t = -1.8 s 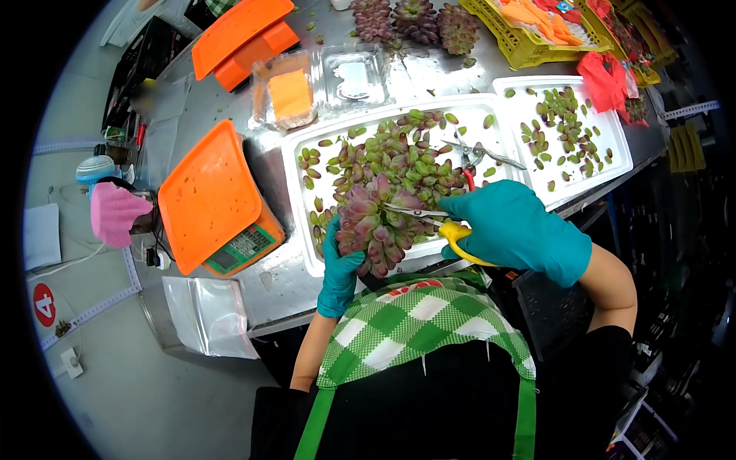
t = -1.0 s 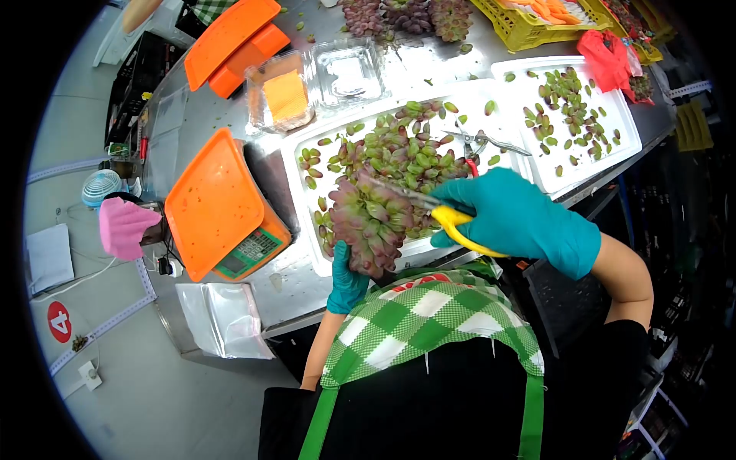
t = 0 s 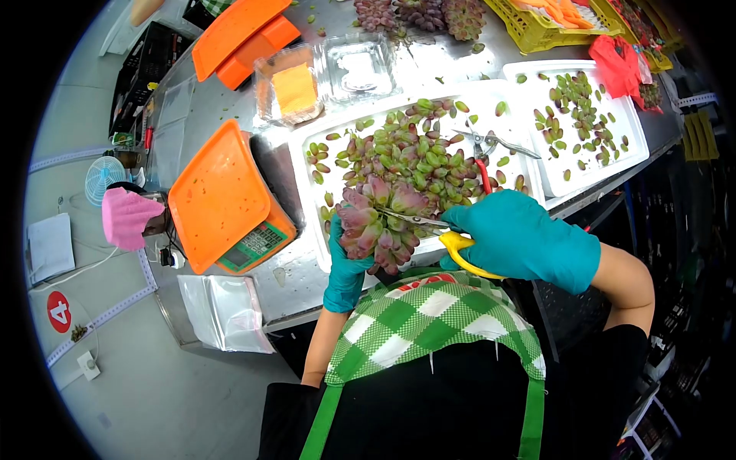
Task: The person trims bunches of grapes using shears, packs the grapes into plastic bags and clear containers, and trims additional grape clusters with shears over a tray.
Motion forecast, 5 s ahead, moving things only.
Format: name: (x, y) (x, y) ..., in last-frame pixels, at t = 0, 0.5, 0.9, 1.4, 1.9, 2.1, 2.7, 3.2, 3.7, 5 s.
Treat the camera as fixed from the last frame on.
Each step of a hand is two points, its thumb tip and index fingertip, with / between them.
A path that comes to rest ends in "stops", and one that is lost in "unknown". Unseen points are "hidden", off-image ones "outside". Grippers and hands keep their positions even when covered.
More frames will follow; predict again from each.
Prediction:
purple-green grape bunch: (383, 223) (389, 225) (380, 226) (381, 226) (385, 228) (375, 230) (357, 214) (358, 221) hidden hidden
yellow-handled shears: (450, 236) (452, 234) (442, 228) (439, 239) (434, 230) (420, 203) (434, 234) (435, 233) (433, 237) (451, 231)
left hand: (376, 250)/(347, 207) (384, 260)/(356, 213) (377, 247)/(349, 209) (382, 248)/(353, 211) (373, 242)/(356, 215) (360, 250)/(360, 224) (362, 239)/(380, 222) (353, 219)/(371, 196) unknown
right hand: (452, 257)/(462, 227) (461, 241)/(488, 228) (443, 233)/(476, 225) (477, 249)/(490, 238) (470, 231)/(461, 219) (447, 230)/(457, 203) (428, 257)/(438, 237) (436, 256)/(447, 236) (418, 262)/(455, 275) (452, 246)/(442, 205)

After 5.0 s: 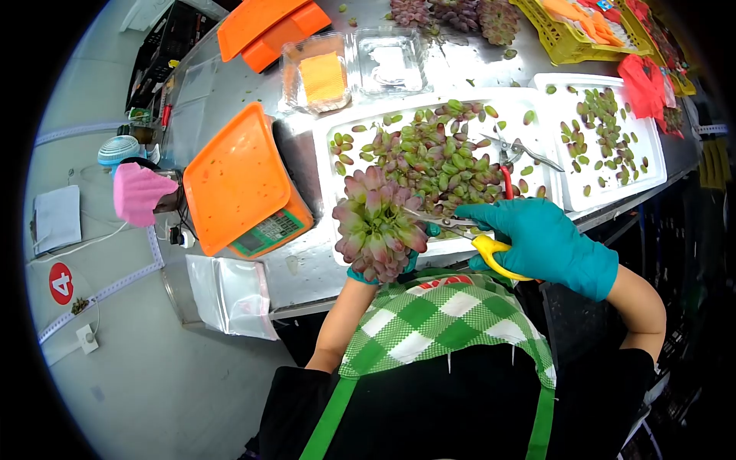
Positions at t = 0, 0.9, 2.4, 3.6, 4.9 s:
purple-green grape bunch: hidden (384, 223) (379, 223) (375, 201) (393, 208)
yellow-handled shears: (478, 239) (477, 224) (478, 236) (474, 214) (484, 201)
right hand: (478, 254)/(471, 212) (491, 225)/(475, 186) (471, 259)/(477, 234) (457, 239)/(457, 196) (469, 209)/(463, 152)

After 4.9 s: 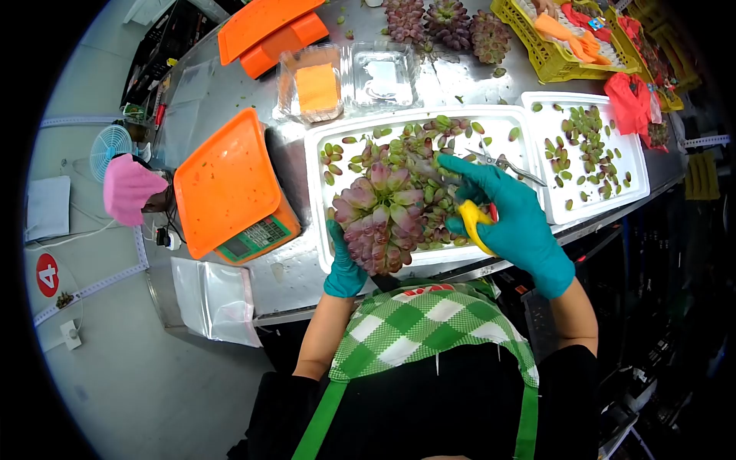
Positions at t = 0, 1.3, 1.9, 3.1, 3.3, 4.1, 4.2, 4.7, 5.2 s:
purple-green grape bunch: (381, 217) (392, 219) (396, 232) (399, 227) (397, 230) (398, 236) (397, 235) (396, 241) (395, 243)
yellow-handled shears: (468, 210) (487, 203) (475, 210) (465, 208) (468, 229) (465, 237) (465, 237) (461, 242) (459, 241)
left hand: (331, 208)/(376, 187) (354, 209)/(385, 202) (357, 211)/(389, 207) (364, 208)/(395, 203) (365, 216)/(388, 211) (365, 217)/(388, 212) (364, 214)/(389, 209) (358, 221)/(386, 215) (360, 225)/(389, 214)
right hand: (454, 218)/(450, 164) (486, 233)/(456, 204) (499, 191)/(461, 168) (491, 203)/(459, 174) (481, 229)/(460, 195) (470, 244)/(461, 218) (471, 244)/(462, 219) (470, 249)/(461, 223) (468, 246)/(455, 221)

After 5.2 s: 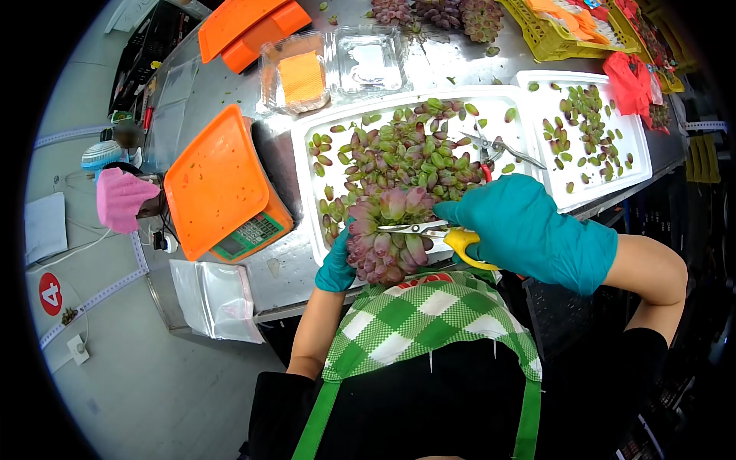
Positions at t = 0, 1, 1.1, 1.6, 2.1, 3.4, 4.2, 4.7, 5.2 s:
purple-green grape bunch: (389, 235) (382, 211) (383, 212) (385, 207) (383, 205) (381, 199) (369, 201) (370, 205) (371, 209)
yellow-handled shears: (453, 235) (419, 212) (403, 203) (405, 178) (393, 192) (441, 229) (447, 199) (454, 214) (451, 217)
left hand: (350, 218)/(381, 204) (345, 201)/(379, 186) (346, 200)/(379, 188) (349, 205)/(375, 190) (350, 205)/(374, 191) (340, 216)/(376, 197) (327, 221)/(363, 200) (331, 222)/(351, 198) (335, 218)/(369, 194)
right hand: (463, 240)/(448, 213) (416, 214)/(400, 173) (408, 206)/(396, 172) (404, 187)/(402, 160) (398, 197)/(391, 170) (461, 207)/(449, 181) (476, 188)/(461, 160) (484, 206)/(465, 165) (460, 225)/(441, 177)

